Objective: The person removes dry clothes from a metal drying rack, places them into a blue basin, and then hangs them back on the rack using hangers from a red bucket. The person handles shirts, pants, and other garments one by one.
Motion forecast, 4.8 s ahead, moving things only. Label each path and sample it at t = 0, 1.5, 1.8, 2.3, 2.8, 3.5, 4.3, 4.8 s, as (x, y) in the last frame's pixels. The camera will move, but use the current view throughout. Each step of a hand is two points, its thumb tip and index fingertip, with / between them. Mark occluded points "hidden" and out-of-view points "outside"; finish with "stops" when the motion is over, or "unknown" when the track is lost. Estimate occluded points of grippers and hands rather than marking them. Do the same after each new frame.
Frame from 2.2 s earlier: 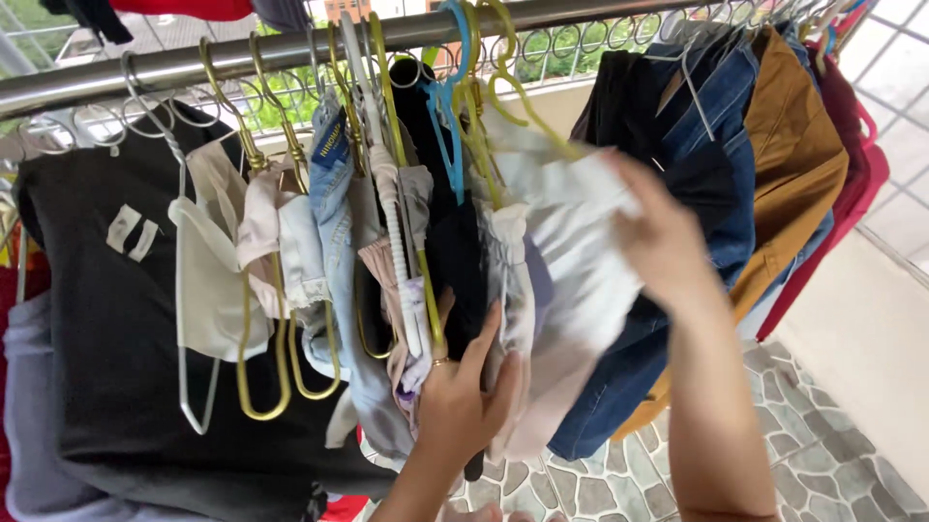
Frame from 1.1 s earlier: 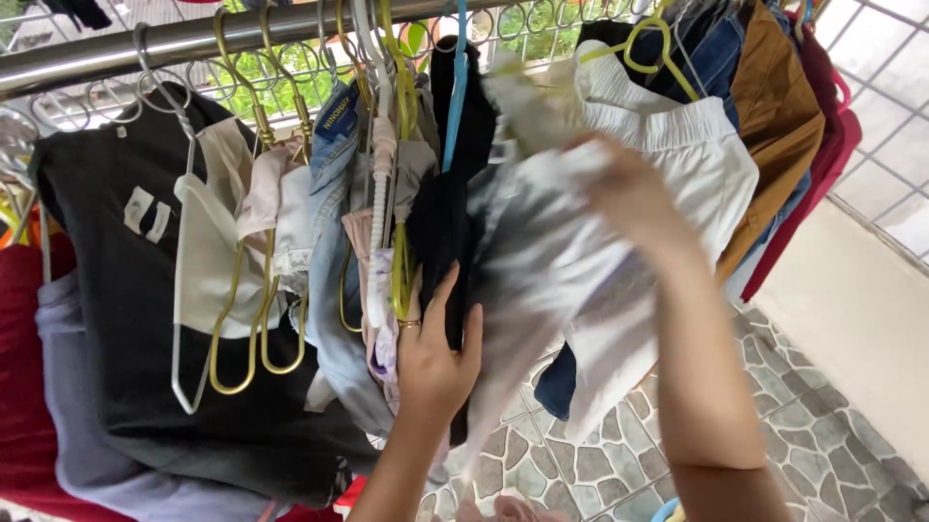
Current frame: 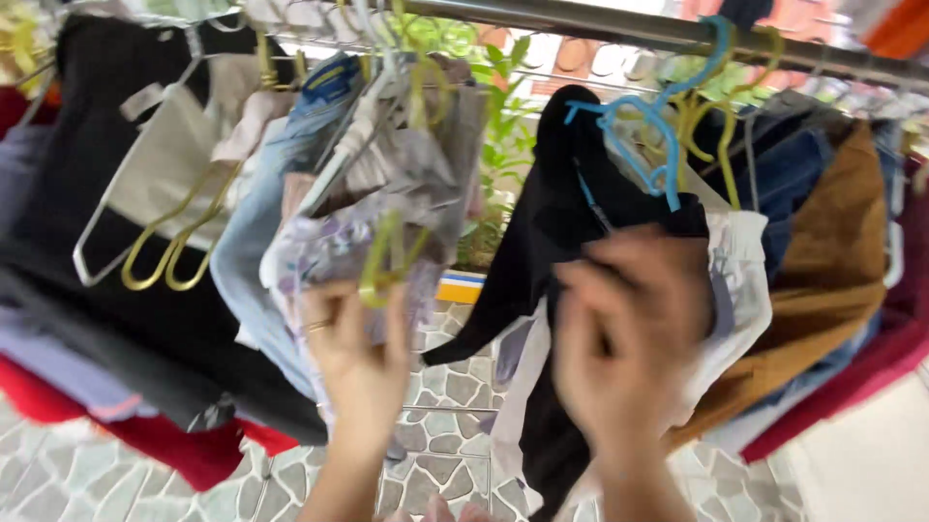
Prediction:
black garment on blue hanger: (595, 232) (568, 217) stops
dark gray underwear: (414, 181) outside outside outside hidden hidden outside outside
yellow plastic hanger: (399, 218) outside outside hidden hidden hidden outside outside
left hand: (398, 295)/(383, 282) (570, 444)/(569, 374) (649, 492)/(665, 484) outside unknown
right hand: (575, 290)/(568, 274) outside outside unknown

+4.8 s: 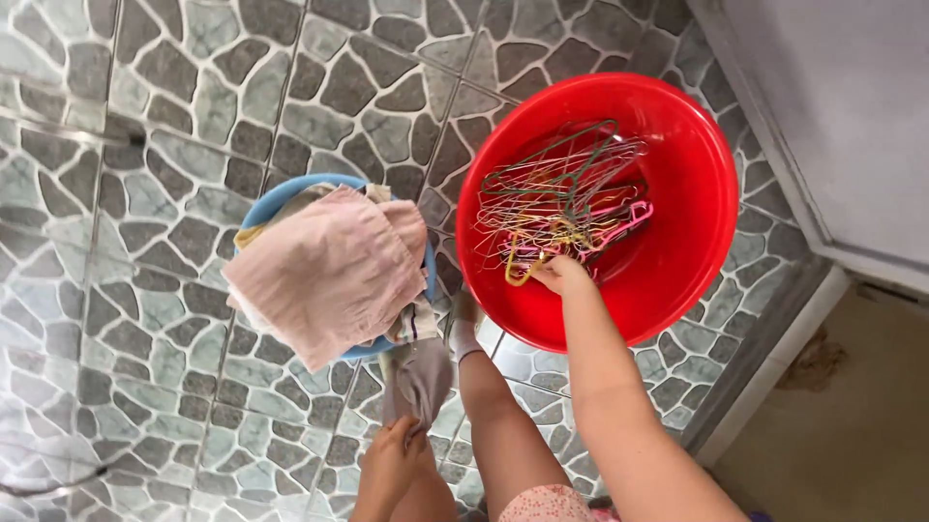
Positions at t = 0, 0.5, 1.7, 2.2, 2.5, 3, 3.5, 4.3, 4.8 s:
dark gray underwear: (418, 380) (422, 384) hidden hidden hidden hidden hidden (362, 316) (362, 316)
left hand: (421, 440)/(418, 424) (398, 459)/(396, 444) outside unknown
right hand: (544, 269)/(537, 263) (469, 367)/(455, 327) outside unknown

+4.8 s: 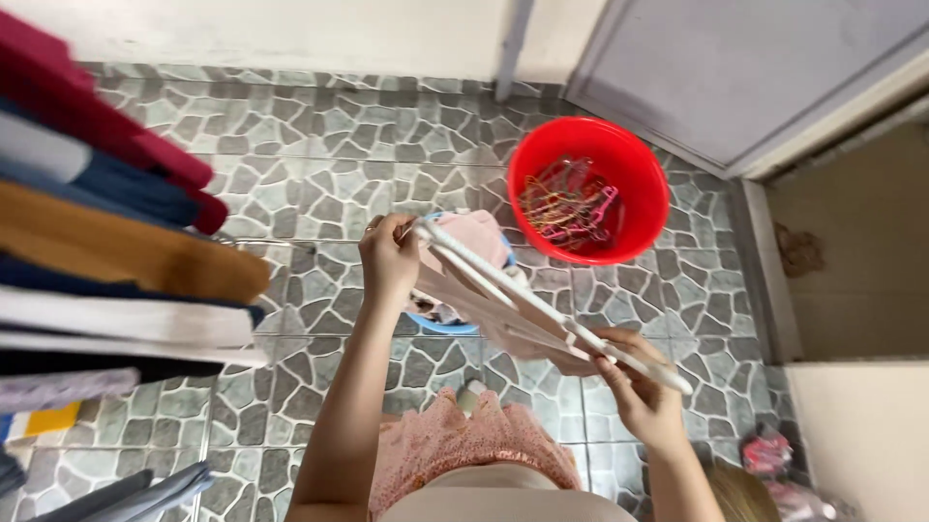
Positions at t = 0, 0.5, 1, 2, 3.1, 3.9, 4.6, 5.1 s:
peach underwear: (501, 304) (682, 315) (565, 283) (509, 237) (483, 258) stops
white plastic hanger: (544, 312) (740, 197) (890, 173) (549, 198) (586, 179) stops
left hand: (415, 232)/(414, 224) (621, 346)/(625, 342) (584, 287)/(575, 291) (517, 251)/(514, 254) (523, 315)/(511, 309) (256, 442)/(196, 453) outside outside
right hand: (598, 362)/(590, 344) (810, 273)/(799, 268) (877, 208)/(872, 206) (561, 202)/(562, 203) (523, 252)/(509, 258) (223, 325)/(152, 324) outside outside

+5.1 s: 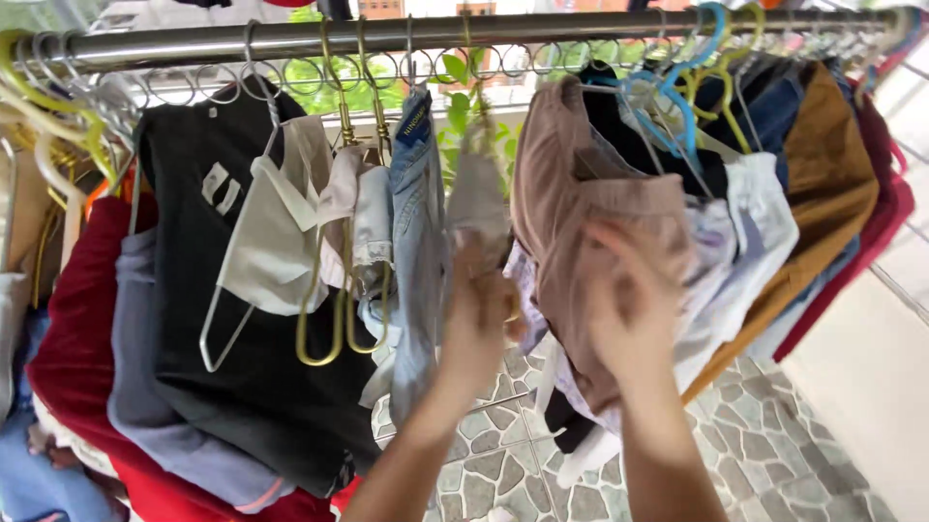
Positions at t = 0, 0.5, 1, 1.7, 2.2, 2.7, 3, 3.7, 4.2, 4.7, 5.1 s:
mauve top on hanger: (595, 239) (604, 197) stops
beige underwear: (476, 196) (608, 220) outside outside outside outside outside outside stops
gold metal hanger: (486, 203) (658, 259) outside outside hidden hidden outside outside outside outside hidden
left hand: (496, 283)/(481, 238) (601, 346)/(602, 279) (837, 485)/(822, 442) outside unknown
right hand: (597, 271)/(588, 230) (669, 304)/(679, 253) outside outside unknown

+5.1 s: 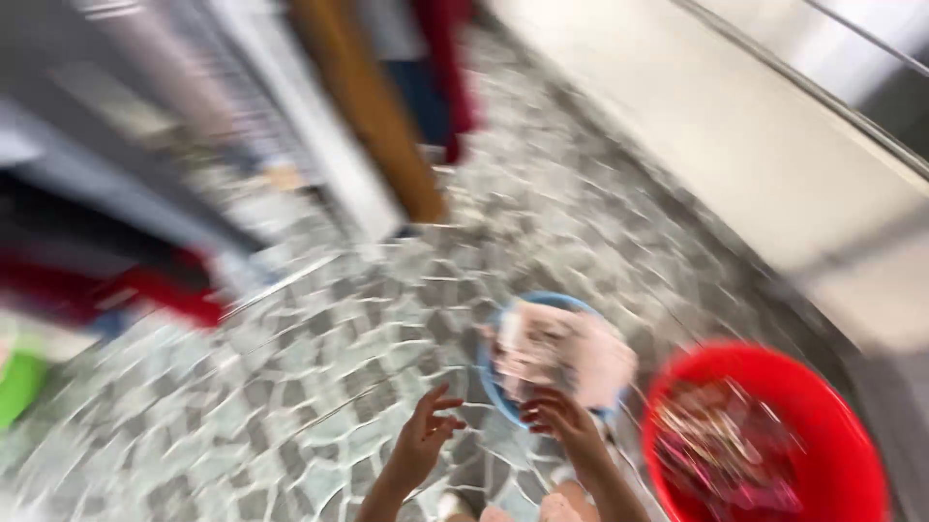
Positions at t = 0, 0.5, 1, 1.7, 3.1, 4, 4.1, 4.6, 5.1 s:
light blue denim garment on hanger: (131, 174) (131, 174) (7, 15) outside (220, 153) stops
pale gray underwear: hidden hidden hidden outside (201, 108) (477, 484) outside (534, 406) (562, 347)
gold metal hanger: hidden hidden hidden outside (90, 2) (440, 469) (412, 398) (431, 203) (478, 206)
left hand: (451, 425)/(447, 386) (144, 516)/(126, 481) (14, 341)/(4, 298) outside outside (351, 324)/(411, 265) (352, 287)/(414, 257) (415, 156)/(414, 169) (466, 171)/(466, 184)
right hand: (542, 409)/(532, 393) (240, 390)/(217, 381) outside outside (201, 154)/(206, 131) outside outside (552, 400)/(552, 392) (564, 379)/(560, 369)

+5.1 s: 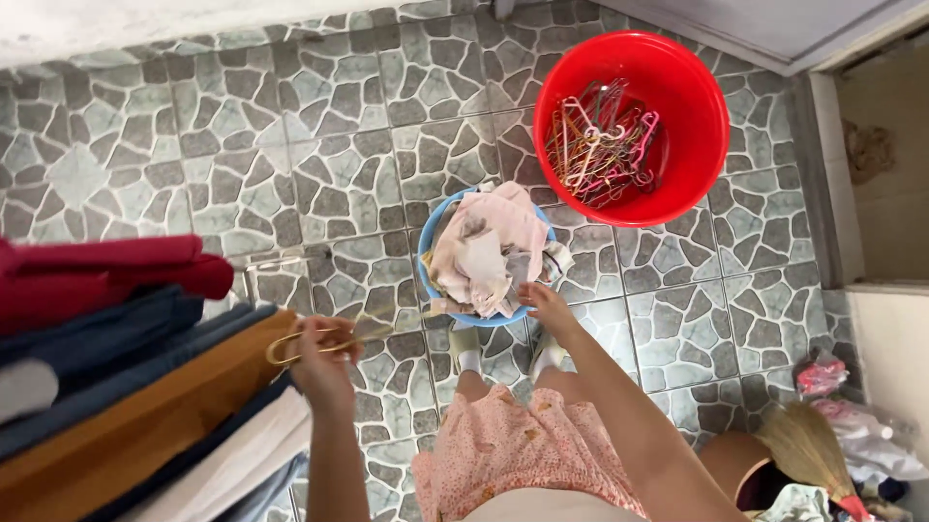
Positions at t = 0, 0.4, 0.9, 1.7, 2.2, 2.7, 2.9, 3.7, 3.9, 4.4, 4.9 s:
gold metal hanger: (363, 331) (597, 232) (620, 157) (584, 143) hidden hidden hidden hidden hidden hidden hidden
left hand: (305, 321)/(321, 326) (467, 204)/(474, 204) (582, 235)/(583, 236) (534, 258)/(534, 253) (479, 423)/(469, 404) outside outside outside outside outside outside
right hand: (534, 287)/(521, 283) (602, 289)/(596, 286) (602, 194)/(602, 198) (583, 198)/(575, 194) (518, 339)/(486, 329) outside outside outside outside outside outside

